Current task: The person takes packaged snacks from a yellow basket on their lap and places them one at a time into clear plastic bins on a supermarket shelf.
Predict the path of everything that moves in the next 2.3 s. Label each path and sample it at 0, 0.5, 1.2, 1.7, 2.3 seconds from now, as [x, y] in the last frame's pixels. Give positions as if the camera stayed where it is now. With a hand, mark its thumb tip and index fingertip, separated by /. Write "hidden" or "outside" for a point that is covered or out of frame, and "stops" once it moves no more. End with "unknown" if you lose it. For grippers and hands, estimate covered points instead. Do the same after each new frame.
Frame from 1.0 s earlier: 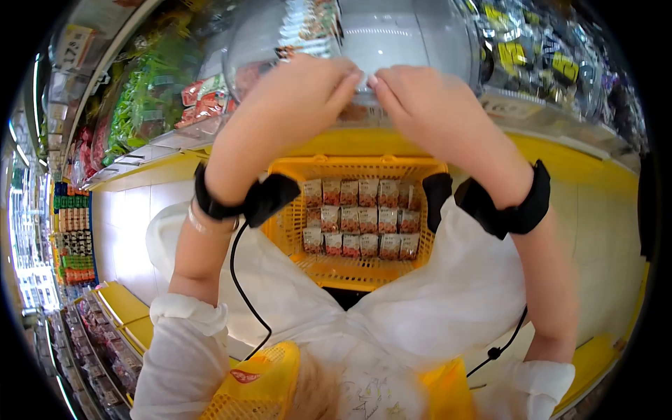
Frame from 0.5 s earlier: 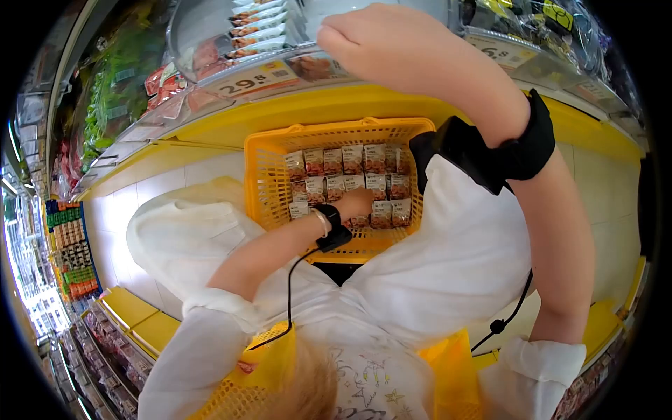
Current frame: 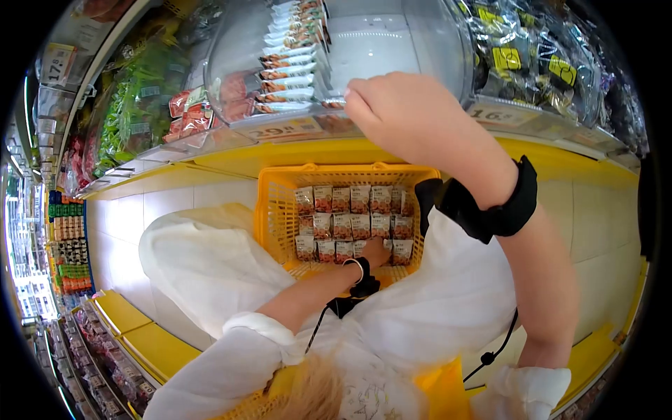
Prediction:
small white and red snack packet: [382, 251] [335, 174] [361, 84] [358, 83] [353, 80]
left hand: [386, 247]/[379, 245] [305, 183]/[306, 120] [342, 86]/[352, 73] [349, 82]/[353, 75] [342, 80]/[347, 70]
right hand: [356, 97]/[372, 111] [355, 98]/[373, 113] [379, 63]/[391, 57] [381, 81]/[393, 63] [376, 80]/[372, 78]

